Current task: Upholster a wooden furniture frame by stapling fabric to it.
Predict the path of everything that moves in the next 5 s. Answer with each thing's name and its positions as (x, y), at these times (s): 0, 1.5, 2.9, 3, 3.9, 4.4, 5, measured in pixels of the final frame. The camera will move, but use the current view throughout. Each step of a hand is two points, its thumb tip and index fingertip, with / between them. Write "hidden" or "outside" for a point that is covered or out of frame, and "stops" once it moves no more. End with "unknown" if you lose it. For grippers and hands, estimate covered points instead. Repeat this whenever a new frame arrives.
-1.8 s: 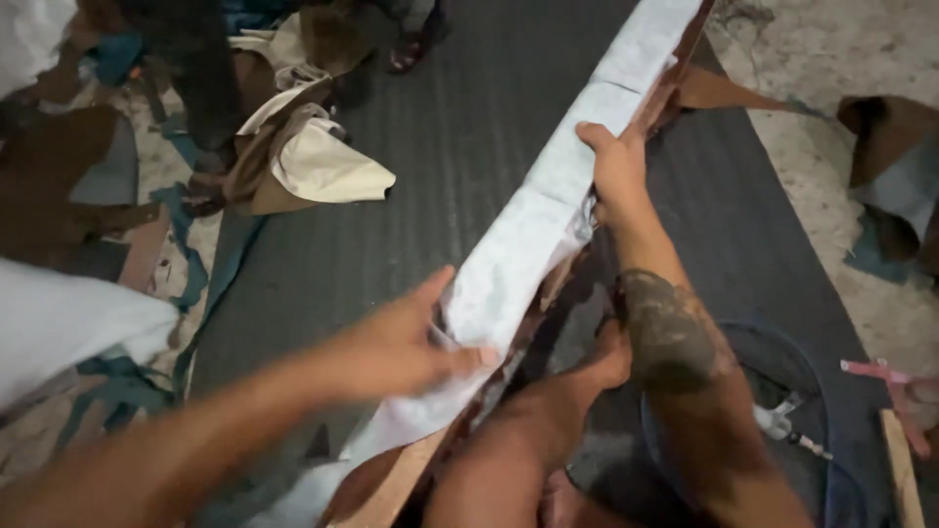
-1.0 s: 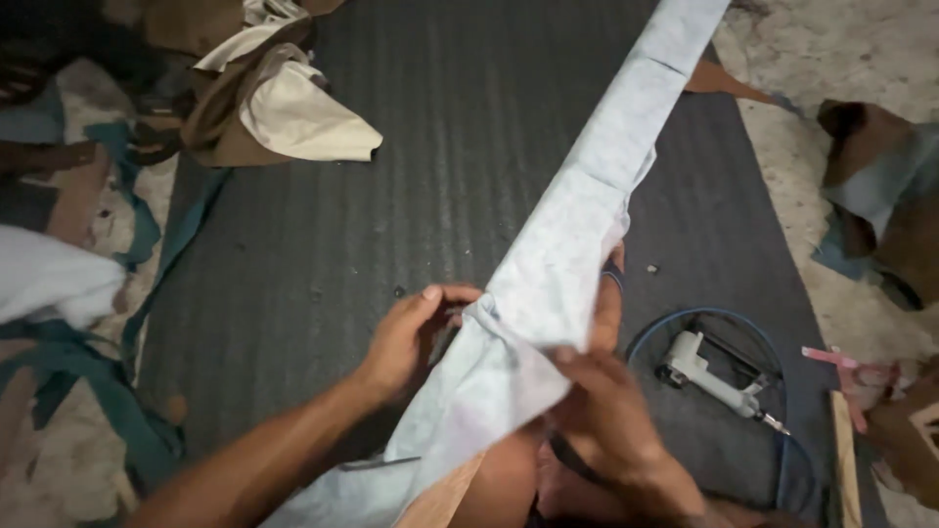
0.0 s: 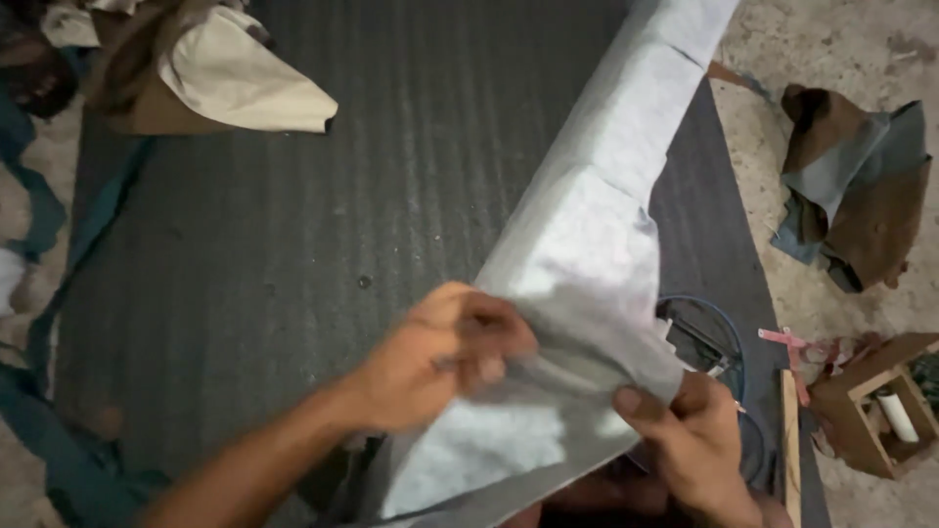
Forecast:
wooden furniture frame: (558, 286) (558, 286) (569, 288) (567, 289) (587, 234) (558, 253) (565, 277)
light blue upholstery fabric: (580, 271) (577, 274) (585, 276) (583, 276) (588, 213) (571, 244) (580, 271)
left hand: (493, 368)/(526, 345) (499, 357)/(512, 327) (545, 324)/(554, 232) (546, 324)/(554, 233) (556, 322)/(567, 228) (543, 300)/(517, 183) (558, 309)/(537, 204)
right hand: (628, 392)/(611, 367) (619, 364)/(596, 350) (597, 333)/(587, 309) (602, 325)/(589, 303) (585, 299)/(594, 263) (603, 339)/(582, 323) (550, 373)/(554, 331)

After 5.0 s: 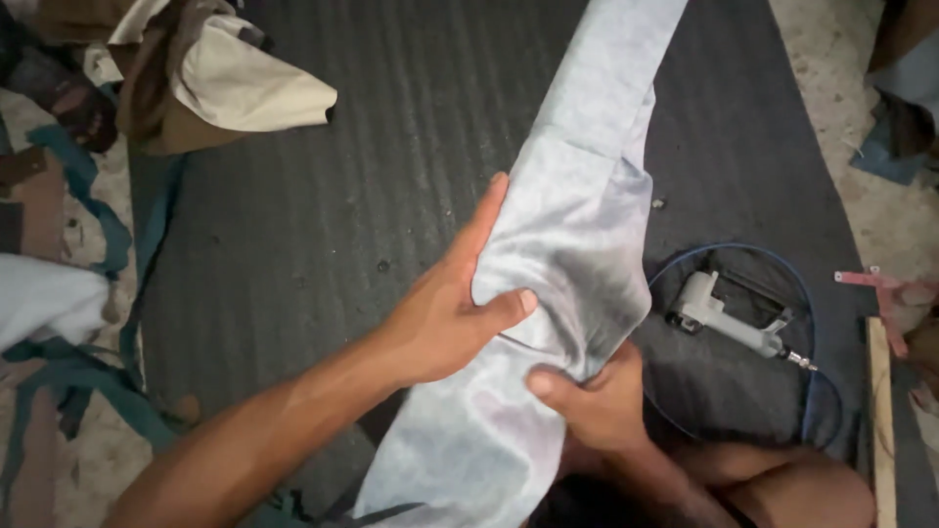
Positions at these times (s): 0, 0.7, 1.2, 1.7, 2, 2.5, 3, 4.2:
wooden furniture frame: (550, 257) (558, 266) (527, 250) (537, 258) (544, 261) (553, 267) (560, 264) (588, 273)
light blue upholstery fabric: (565, 249) (572, 255) (542, 252) (547, 259) (552, 263) (564, 268) (568, 265) (599, 268)
left hand: (530, 300)/(501, 179) (496, 343)/(502, 294) (469, 364)/(492, 341) (501, 357)/(513, 316) (505, 342)/(477, 216) (521, 348)/(487, 215) (529, 348)/(490, 216) (509, 344)/(546, 282)
right hand: (544, 363)/(551, 313) (575, 374)/(571, 335) (596, 384)/(658, 346) (531, 363)/(539, 361) (544, 376)/(552, 367) (573, 391)/(585, 344) (554, 383)/(561, 332) (606, 429)/(596, 408)

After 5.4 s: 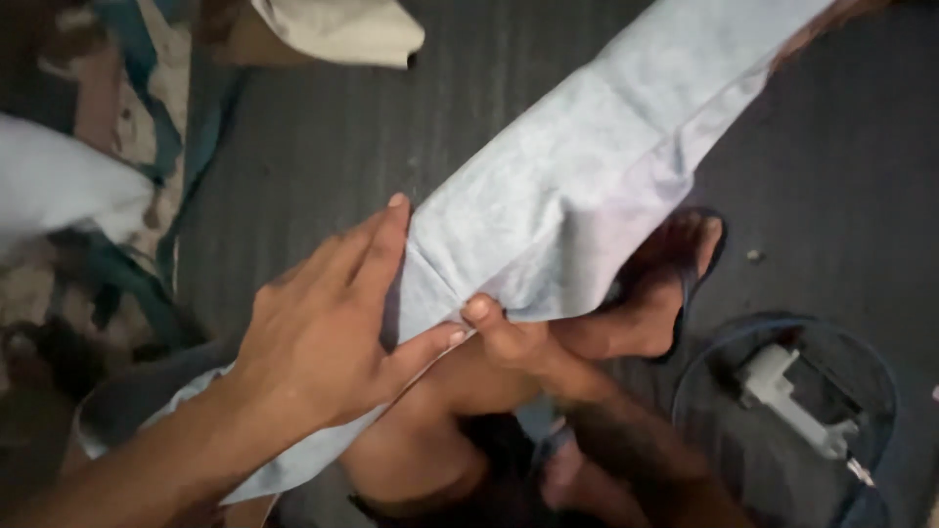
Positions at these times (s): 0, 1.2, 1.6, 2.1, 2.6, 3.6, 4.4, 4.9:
wooden furniture frame: (528, 227) (546, 234) (566, 275) (525, 310) (554, 308) (582, 300) (551, 332) (602, 313)
light blue upholstery fabric: (536, 213) (491, 141) (561, 169) (509, 198) (544, 203) (563, 210) (547, 221) (569, 225)
pneumatic staple gun: (800, 403) (800, 403) (811, 469) outside (532, 428) (503, 402) (754, 371) (767, 400)
left hand: (456, 339)/(395, 197) (731, 346)/(727, 294) (557, 257)/(536, 191) (422, 282)/(381, 211) (422, 289)/(407, 222) (427, 282)/(423, 225) (422, 286)/(409, 237) (432, 301)/(419, 252)
right hand: (478, 303)/(483, 254) (737, 400)/(768, 388) (812, 496)/(834, 476) outside (571, 411)/(574, 448) (549, 366)/(494, 343) (706, 372)/(747, 331) (604, 285)/(574, 258)

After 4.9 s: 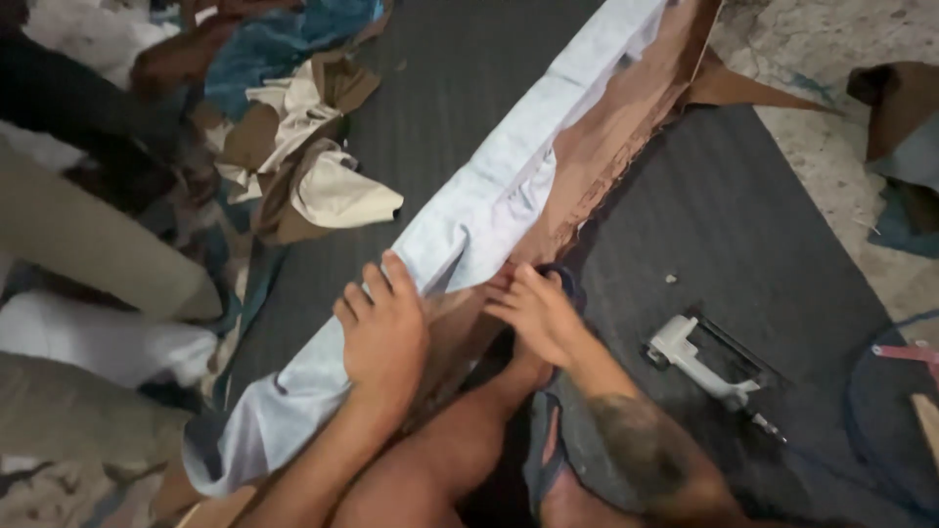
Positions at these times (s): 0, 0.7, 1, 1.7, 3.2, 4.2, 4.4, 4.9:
wooden furniture frame: (506, 271) (535, 209) (550, 215) (563, 188) (534, 188) (529, 244) (493, 269) (494, 270)
light blue upholstery fabric: (469, 220) (479, 206) (482, 215) (517, 210) (516, 201) (480, 188) (481, 189) (499, 191)
pneumatic staple gun: (707, 364) (707, 364) (707, 364) (707, 364) (707, 364) (707, 364) (707, 364) (608, 353)
left hand: (397, 285)/(384, 252) (394, 294)/(375, 252) (403, 353)/(363, 280) (499, 208)/(492, 199) (469, 175)/(489, 172) (446, 250)/(418, 197) (444, 266)/(417, 200) (445, 236)/(441, 197)
right hand: (523, 274)/(505, 267) (493, 270)/(490, 258) (491, 270)/(494, 242) (499, 299)/(496, 273) (498, 274)/(500, 250) (466, 284)/(467, 281) (601, 339)/(599, 314) (708, 329)/(707, 315)

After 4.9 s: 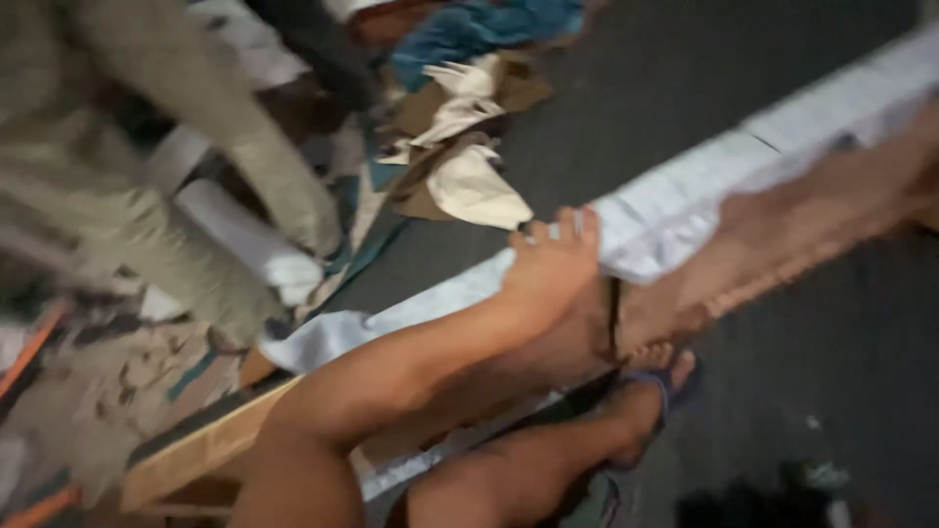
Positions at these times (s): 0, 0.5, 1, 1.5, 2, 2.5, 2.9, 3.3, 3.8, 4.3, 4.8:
wooden furniture frame: (609, 301) (664, 292) (663, 293) (661, 297) (658, 297) (658, 300) (662, 293) (643, 292) (617, 294) (623, 300) (628, 304)
light blue upholstery fabric: (646, 220) (645, 220) (640, 220) (644, 218) (644, 219) (645, 233) (648, 225) (638, 228) (608, 236) (615, 244) (615, 250)
pneumatic staple gun: (706, 441) (588, 376) (564, 373) (616, 403) (620, 406) (598, 368) (576, 362) (612, 400) (589, 401) (545, 402) (565, 392)
left hand: (570, 249)/(580, 208) (563, 273)/(571, 216) (557, 269)/(571, 214) (592, 277)/(578, 213) (599, 265)/(571, 209) (570, 273)/(579, 217) (569, 266)/(580, 218) (570, 285)/(571, 216) (530, 285)/(555, 225) (535, 296)/(561, 236) (538, 297)/(562, 240)
right hand: (845, 467)/(849, 450) (614, 387)/(601, 392) (587, 371)/(588, 393) (635, 415)/(608, 382) (644, 416)/(614, 378) (615, 381)/(594, 362) (588, 381)/(578, 369) (625, 411)/(611, 406) (606, 404)/(579, 375) (570, 396)/(568, 417) (584, 387)/(578, 398)

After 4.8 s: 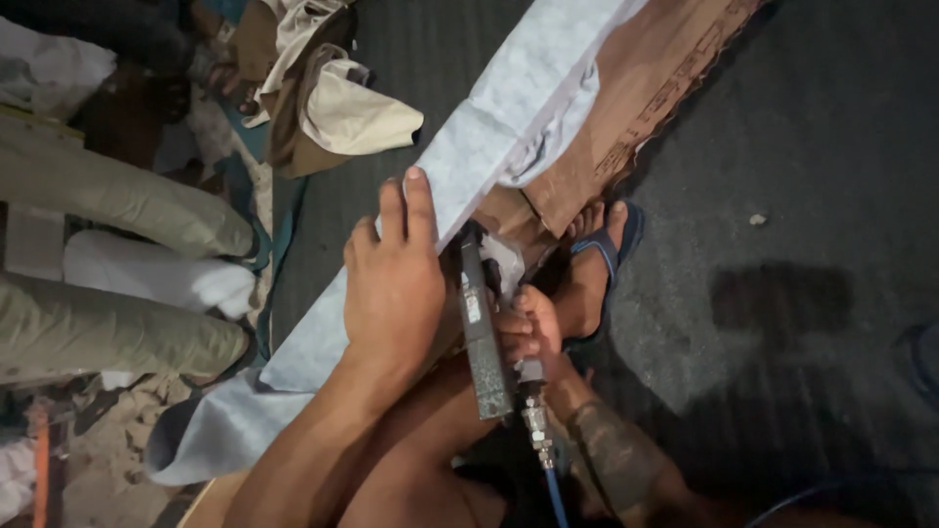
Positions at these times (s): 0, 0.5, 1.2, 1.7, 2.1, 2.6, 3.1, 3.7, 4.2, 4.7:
wooden furniture frame: (514, 208) (502, 206) (482, 236) (487, 217) (506, 231) (468, 280) (446, 354) (442, 343) (397, 386) (404, 395)
light blue upholstery fabric: (472, 154) (450, 167) (439, 190) (419, 199) (419, 199) (456, 208) (397, 279) (408, 265) (328, 349) (398, 325)
pneumatic staple gun: (496, 323) (507, 334) (623, 289) (787, 287) (758, 342) stops
left hand: (416, 244)/(407, 170) (422, 275)/(364, 195) (419, 294)/(344, 219) (319, 423)/(260, 321) (634, 275)/(623, 234) outside/(283, 505) (339, 442)/(311, 364) (303, 495)/(309, 476) outside outside/(338, 498)
right hand: (523, 300)/(518, 316) (537, 311)/(498, 306) (632, 304)/(625, 299) (804, 285)/(770, 257) (562, 295)/(577, 232) (487, 153)/(490, 132) (398, 412)/(348, 340) (414, 423)/(373, 359) (354, 462)/(292, 407) (494, 485)/(473, 497)

